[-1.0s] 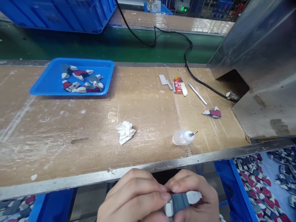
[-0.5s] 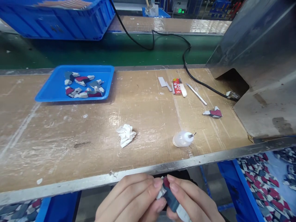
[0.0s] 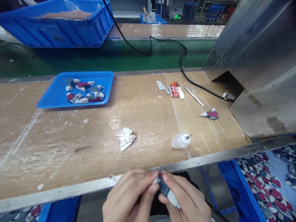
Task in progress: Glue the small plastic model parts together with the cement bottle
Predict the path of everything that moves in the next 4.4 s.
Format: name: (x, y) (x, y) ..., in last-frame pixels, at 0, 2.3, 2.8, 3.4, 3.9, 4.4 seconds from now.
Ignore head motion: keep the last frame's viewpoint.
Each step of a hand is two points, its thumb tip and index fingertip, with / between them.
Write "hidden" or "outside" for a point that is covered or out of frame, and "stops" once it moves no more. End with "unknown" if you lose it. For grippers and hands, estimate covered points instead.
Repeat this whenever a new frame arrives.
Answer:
small grey, white and maroon plastic model part: (165, 188) (147, 160) (149, 160) (149, 160) (148, 160) (143, 161)
translucent cement bottle with needle tip: (180, 141) (190, 162) (173, 159) (174, 157) (174, 158) (190, 156)
right hand: (161, 197)/(159, 177) (188, 165)/(186, 155) (172, 161)/(173, 154) (174, 157)/(173, 152) (175, 155)/(174, 151) (193, 157)/(187, 150)

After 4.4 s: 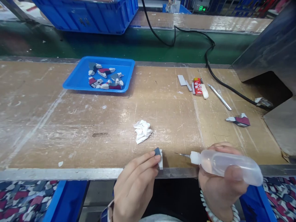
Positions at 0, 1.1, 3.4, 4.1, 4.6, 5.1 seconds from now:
small grey, white and maroon plastic model part: (159, 157) (162, 156) (154, 145) (159, 147) (160, 149) (160, 149)
translucent cement bottle with needle tip: (228, 166) (207, 173) hidden hidden (198, 158) (193, 153)
left hand: (153, 168)/(159, 172) (159, 163)/(159, 161) (146, 149)/(153, 152) (156, 146)/(161, 139) stops
right hand: (228, 166)/(213, 155) (188, 176)/(196, 159) unknown

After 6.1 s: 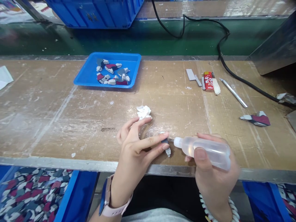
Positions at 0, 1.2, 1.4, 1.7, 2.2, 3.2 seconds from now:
small grey, white and maroon plastic model part: (166, 146) (167, 144) (166, 143) (166, 144) (164, 139) (169, 147)
translucent cement bottle with needle tip: (204, 152) (215, 133) stops
left hand: (162, 142)/(167, 137) (163, 144)/(162, 140) (165, 145)/(161, 142) (165, 145)/(163, 144) (163, 145)/(163, 144) (160, 146)/(167, 145)
right hand: (190, 148)/(196, 140) (209, 166)/(216, 152) (183, 176)/(186, 167) (157, 145)/(159, 140) (160, 140)/(163, 146) (160, 142)/(162, 148)

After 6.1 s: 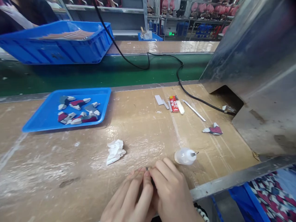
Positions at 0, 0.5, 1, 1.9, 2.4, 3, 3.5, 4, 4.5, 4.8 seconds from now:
small grey, white and maroon plastic model part: (148, 170) (146, 167) (148, 169) (152, 180) (151, 180) (152, 180) stops
right hand: (152, 171)/(151, 188) (146, 176)/(150, 183) (148, 174)/(151, 187) (146, 176)/(151, 186) (148, 175)/(150, 190) (150, 176)/(151, 188) (145, 175)/(152, 185) stops

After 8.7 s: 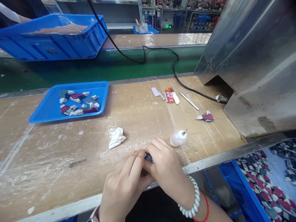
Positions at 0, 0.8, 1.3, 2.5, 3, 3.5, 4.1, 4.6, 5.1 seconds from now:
left hand: (153, 164)/(146, 153) (155, 166)/(146, 154) (154, 164)/(146, 153) (151, 164)/(144, 153) (151, 164)/(145, 154) (150, 164)/(144, 154) (151, 165)/(144, 154) (149, 165)/(144, 153) (145, 171)/(142, 153)
right hand: (139, 158)/(148, 162) (138, 157)/(148, 163) (138, 157)/(148, 163) (139, 156)/(147, 162) (139, 157)/(147, 162) (138, 158)/(147, 162) (138, 158)/(147, 162) (143, 160)/(146, 158) (148, 160)/(144, 158)

